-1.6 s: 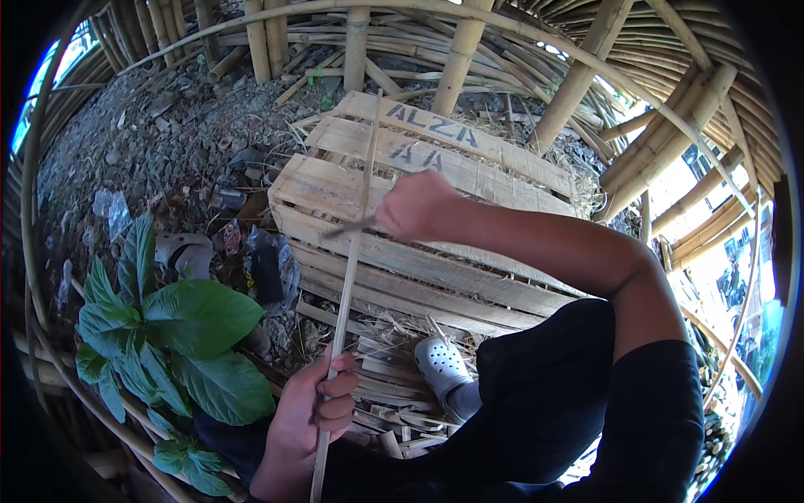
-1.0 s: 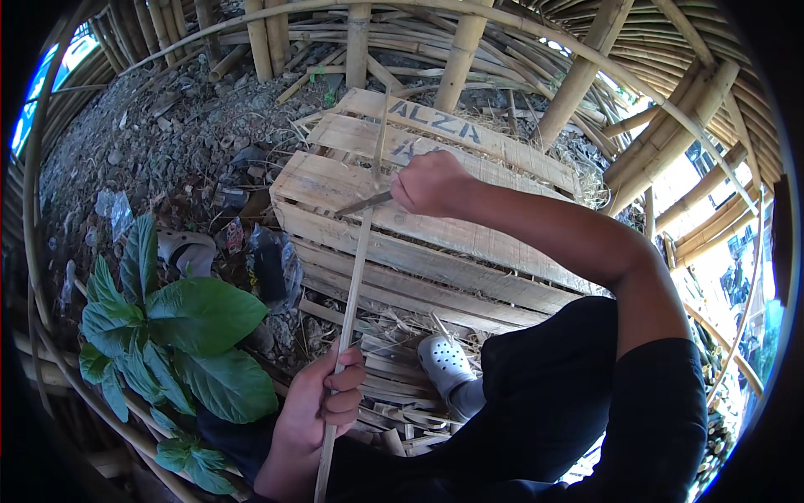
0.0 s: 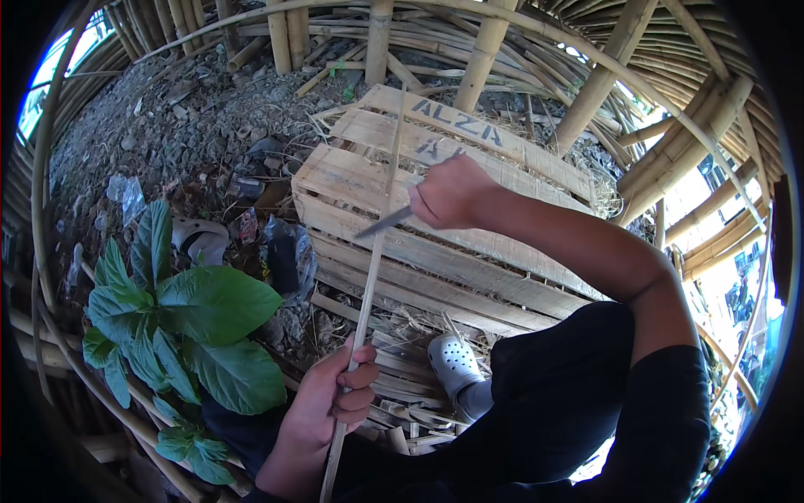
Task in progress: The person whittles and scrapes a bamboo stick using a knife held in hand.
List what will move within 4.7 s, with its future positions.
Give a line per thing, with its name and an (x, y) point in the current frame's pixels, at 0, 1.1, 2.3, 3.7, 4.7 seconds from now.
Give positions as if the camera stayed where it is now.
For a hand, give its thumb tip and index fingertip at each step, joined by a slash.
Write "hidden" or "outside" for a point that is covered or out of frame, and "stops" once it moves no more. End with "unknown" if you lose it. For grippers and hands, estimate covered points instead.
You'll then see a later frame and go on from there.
long thin bamboo stick: (373, 267) (384, 265) (395, 267) stops
small knife with pink handle: (407, 213) (418, 195) (429, 174) (416, 197) (401, 285)
left hand: (353, 344)/(357, 359) (357, 341)/(355, 359) (368, 346)/(367, 364) (371, 338)/(387, 363) (374, 339)/(381, 361)
right hand: (420, 181)/(446, 195) (414, 192)/(441, 203) (437, 167)/(455, 181) (405, 219)/(431, 227) (404, 299)/(428, 287)

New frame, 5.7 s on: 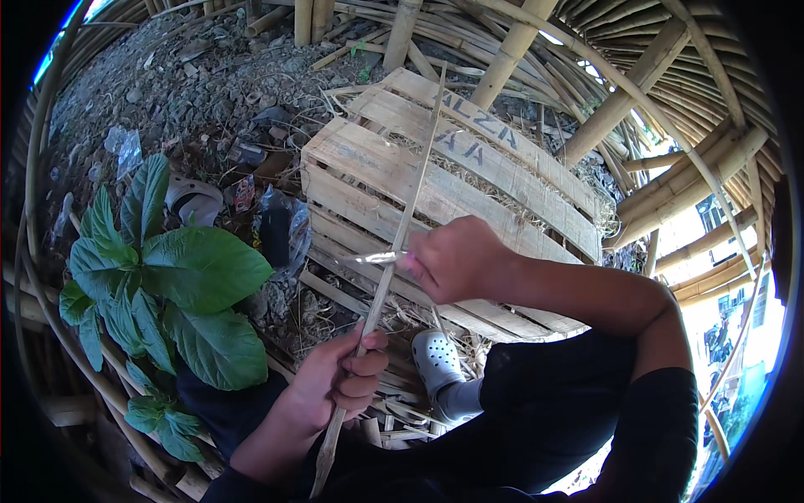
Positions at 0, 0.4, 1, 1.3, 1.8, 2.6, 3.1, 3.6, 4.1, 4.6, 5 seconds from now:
small knife with pink handle: (400, 258) (397, 275) (394, 277) (410, 257) (441, 204) (443, 180) (447, 156) (443, 169) (443, 171) (445, 150) (461, 137)
right hand: (402, 273)/(431, 266) (405, 276)/(436, 277) (406, 267)/(437, 263) (421, 239)/(447, 233) (445, 208)/(468, 207) (447, 183)/(467, 186) (446, 173)/(463, 174) (444, 170)/(461, 172) (450, 162)/(467, 164) (458, 147)/(473, 148) (464, 143)/(479, 145)

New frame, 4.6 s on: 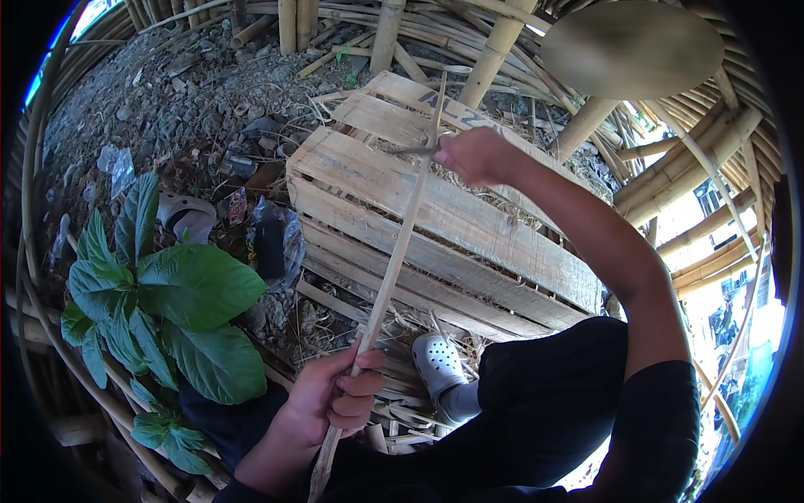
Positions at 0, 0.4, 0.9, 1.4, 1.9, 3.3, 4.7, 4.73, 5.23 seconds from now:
long thin bamboo stick: (397, 258) (402, 257) (395, 254) (394, 249) (416, 253) (387, 250) (398, 259) stops
small knife with pink handle: (436, 151) (452, 137) (495, 82) (439, 114) (472, 83) (383, 254) (400, 296) (402, 295) (398, 284)
left hand: (359, 340)/(356, 361) (359, 339)/(358, 359) (356, 341)/(353, 362) (352, 338)/(351, 359) (369, 354)/(368, 378) (353, 339)/(355, 360) (366, 343)/(373, 367) (367, 343)/(373, 368) (357, 340)/(368, 368)
right hand: (449, 147)/(464, 147) (455, 142)/(470, 144) (490, 96)/(505, 105) (422, 128)/(443, 134) (451, 96)/(464, 99) (378, 260)/(434, 268) (423, 256)/(456, 278) (417, 270)/(453, 289) (410, 266)/(443, 282)

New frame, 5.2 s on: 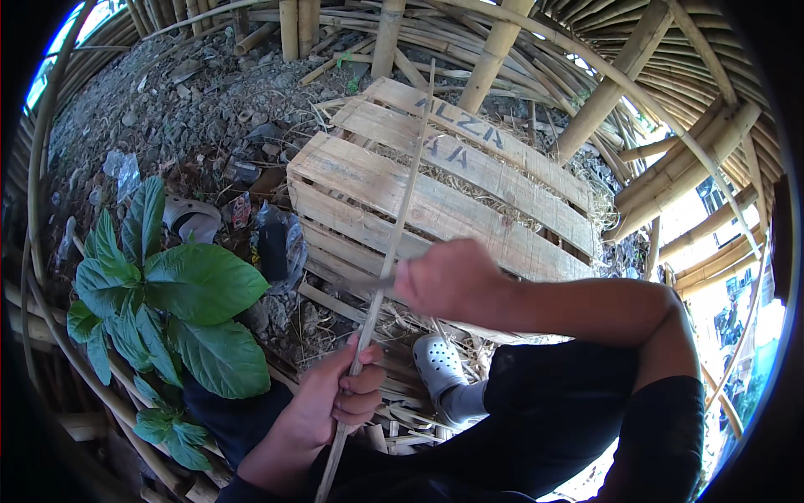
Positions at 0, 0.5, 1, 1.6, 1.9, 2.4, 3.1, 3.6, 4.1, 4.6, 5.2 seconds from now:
long thin bamboo stick: (391, 257) (388, 253) (386, 257) (377, 250) (376, 250) (373, 254) (374, 254) (370, 249) (375, 258) (372, 251) (378, 256)
small knife with pink handle: (392, 282) (404, 226) (378, 301) (399, 224) (400, 199) (374, 279) (369, 299) (391, 205) (364, 301) (372, 284) (370, 296)
left hand: (352, 336)/(362, 363) (352, 333)/(360, 358) (351, 336)/(355, 357) (345, 328)/(345, 347) (344, 331)/(344, 349) (341, 333)/(341, 352) (343, 331)/(342, 351) (340, 329)/(338, 348) (343, 331)/(352, 357) (342, 326)/(348, 348) (347, 331)/(356, 358)
right hand: (403, 264)/(437, 280) (414, 224)/(437, 237) (392, 284)/(428, 298) (405, 218)/(431, 243) (405, 197)/(429, 222) (387, 269)/(418, 286) (386, 272)/(418, 284) (396, 217)/(421, 228) (375, 286)/(413, 295) (383, 264)/(422, 278) (385, 281)/(423, 289)

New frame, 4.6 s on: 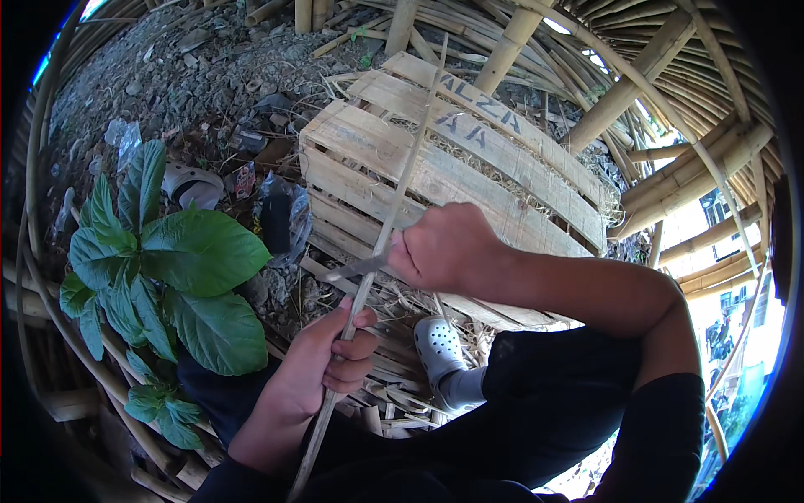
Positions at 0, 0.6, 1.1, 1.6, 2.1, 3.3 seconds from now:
long thin bamboo stick: (387, 226) (393, 232) stops
small knife with pink handle: (383, 262) (380, 273) (377, 278) (386, 272) (397, 252) (413, 207)
right hand: (397, 241)/(434, 258) (397, 259)/(434, 270) (389, 261)/(429, 274) (401, 244)/(432, 250) (409, 229)/(440, 239) (418, 214)/(449, 230)

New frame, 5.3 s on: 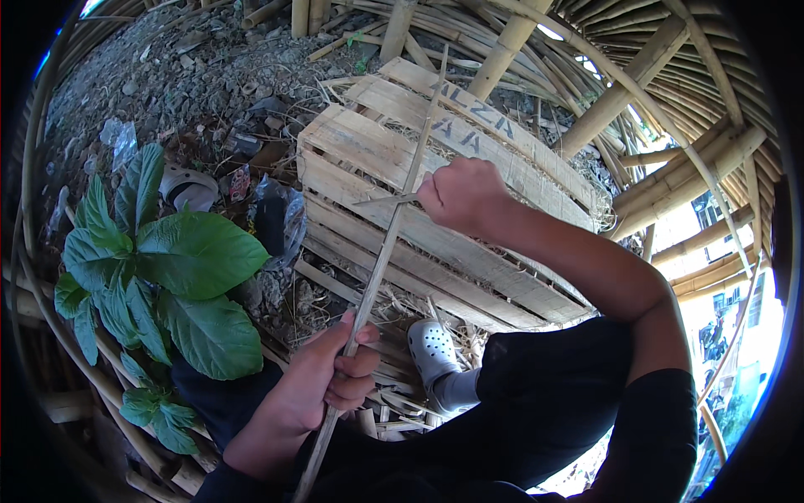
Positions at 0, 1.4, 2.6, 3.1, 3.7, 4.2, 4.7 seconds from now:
long thin bamboo stick: hidden (390, 247) (401, 252) (396, 249) (402, 249) (407, 247) (395, 236)
small knife with pink handle: (415, 197) (410, 236) (452, 150) (393, 260) (409, 243) (398, 299) (402, 292)
right hand: (412, 201)/(443, 220) (421, 205)/(448, 216) (453, 153)/(471, 173) (410, 239)/(440, 254) (420, 253)/(451, 268) (412, 271)/(447, 284) (413, 275)/(445, 288)

